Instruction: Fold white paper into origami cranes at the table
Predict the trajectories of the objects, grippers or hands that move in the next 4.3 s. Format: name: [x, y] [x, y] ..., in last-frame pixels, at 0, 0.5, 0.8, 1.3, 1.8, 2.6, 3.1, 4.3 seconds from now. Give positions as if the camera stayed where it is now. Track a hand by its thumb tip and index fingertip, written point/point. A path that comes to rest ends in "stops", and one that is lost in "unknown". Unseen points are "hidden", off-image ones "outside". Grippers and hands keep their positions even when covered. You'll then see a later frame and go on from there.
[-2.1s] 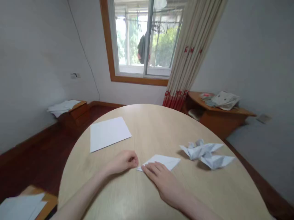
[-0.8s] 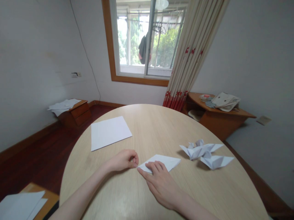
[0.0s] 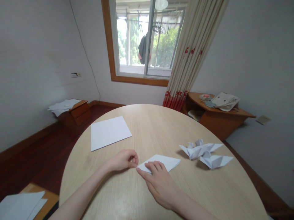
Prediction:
partly folded white origami paper: [158, 164] [159, 164] [159, 164] [158, 165] [158, 164] [158, 164] [157, 165] [152, 164]
left hand: [135, 166]/[136, 165] [136, 166]/[136, 165] [136, 166]/[136, 165] [136, 166]/[136, 165] [137, 164]/[136, 164] [138, 166]/[138, 164] [138, 166]/[139, 165] [147, 171]/[144, 174]
right hand: [147, 180]/[137, 170] [148, 180]/[137, 171] [148, 181]/[137, 171] [148, 180]/[137, 171] [148, 180]/[137, 171] [159, 171]/[147, 162] [157, 177]/[152, 158] [158, 167]/[157, 170]

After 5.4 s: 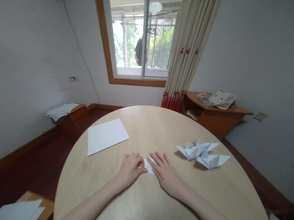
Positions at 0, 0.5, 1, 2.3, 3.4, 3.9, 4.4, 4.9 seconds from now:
partly folded white origami paper: [148, 166] [148, 170] [147, 176] [148, 171] [148, 167] stops
left hand: [148, 168]/[142, 168] [144, 165]/[141, 164] [143, 161]/[138, 162] [149, 182]/[148, 174] [139, 175]/[147, 171] [147, 175]/[148, 173] [146, 170]/[149, 170] [146, 169]/[149, 168]
right hand: [153, 168]/[146, 159] [150, 177]/[145, 164] [150, 182]/[142, 169] [153, 170]/[145, 161] [154, 172]/[145, 163] [152, 173]/[147, 167] [154, 169]/[150, 168] [156, 170]/[150, 167]

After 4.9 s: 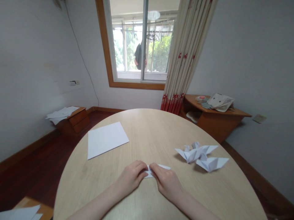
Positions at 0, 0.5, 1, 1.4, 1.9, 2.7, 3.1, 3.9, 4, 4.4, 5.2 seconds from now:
left hand: [146, 173]/[149, 172] [146, 173]/[150, 167] [145, 178]/[149, 167] [142, 178]/[149, 167] [144, 178]/[151, 174] [146, 176]/[150, 177] [146, 172]/[149, 174] [146, 167]/[146, 172] [144, 166]/[143, 170] [143, 166]/[139, 170] [138, 166]/[134, 168]
right hand: [156, 173]/[150, 171] [155, 172]/[147, 166] [153, 172]/[146, 163] [157, 171]/[147, 163] [159, 172]/[147, 166] [157, 178]/[146, 174] [154, 174]/[148, 174] [152, 168]/[150, 173] [153, 167]/[151, 173] [153, 166]/[154, 170] [159, 163]/[158, 165]

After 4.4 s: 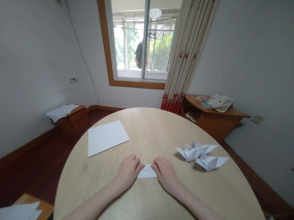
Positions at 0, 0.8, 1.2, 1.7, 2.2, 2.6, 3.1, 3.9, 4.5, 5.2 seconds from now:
left hand: [143, 164]/[139, 168] [138, 164]/[134, 166] [139, 165]/[135, 167] [144, 171]/[139, 167] [142, 170]/[141, 169] [142, 172]/[143, 167] [144, 166]/[144, 170] [146, 176]/[144, 176] [146, 173]/[145, 173] [146, 175]/[144, 173]
right hand: [153, 164]/[154, 169] [159, 161]/[158, 164] [162, 170]/[152, 169] [153, 169]/[148, 167] [154, 169]/[151, 170] [154, 170]/[148, 167] [156, 168]/[151, 171] [152, 175]/[151, 177] [153, 173]/[152, 178] [153, 171]/[151, 176]

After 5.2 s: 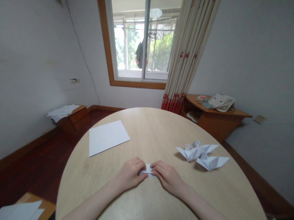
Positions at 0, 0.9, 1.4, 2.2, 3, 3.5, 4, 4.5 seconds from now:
partly folded white origami paper: [148, 170] [148, 171] [147, 171] [147, 164] [147, 163] [148, 163] [147, 165] [148, 173]
left hand: [146, 174]/[145, 172] [148, 176]/[144, 166] [148, 176]/[142, 166] [145, 169]/[149, 159] [145, 173]/[146, 159] [148, 173]/[145, 158] [143, 165]/[146, 156] [142, 164]/[145, 158]
right hand: [153, 170]/[152, 175] [153, 165]/[151, 167] [155, 170]/[149, 171] [151, 172]/[146, 159] [151, 173]/[146, 159] [151, 173]/[151, 158] [152, 176]/[147, 164] [155, 179]/[145, 173]

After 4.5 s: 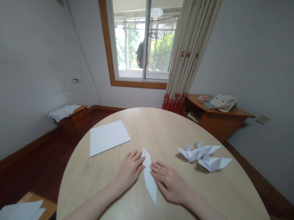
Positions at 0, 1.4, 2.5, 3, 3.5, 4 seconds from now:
left hand: [143, 165]/[146, 158] [147, 173]/[148, 171] [143, 167]/[148, 161] [146, 169]/[151, 165] [148, 171]/[151, 164] [148, 168]/[151, 163]
right hand: [156, 179]/[146, 173] [156, 175]/[148, 173] [155, 167]/[151, 164] [154, 171]/[147, 166] [155, 170]/[147, 166] [155, 165]/[156, 171]

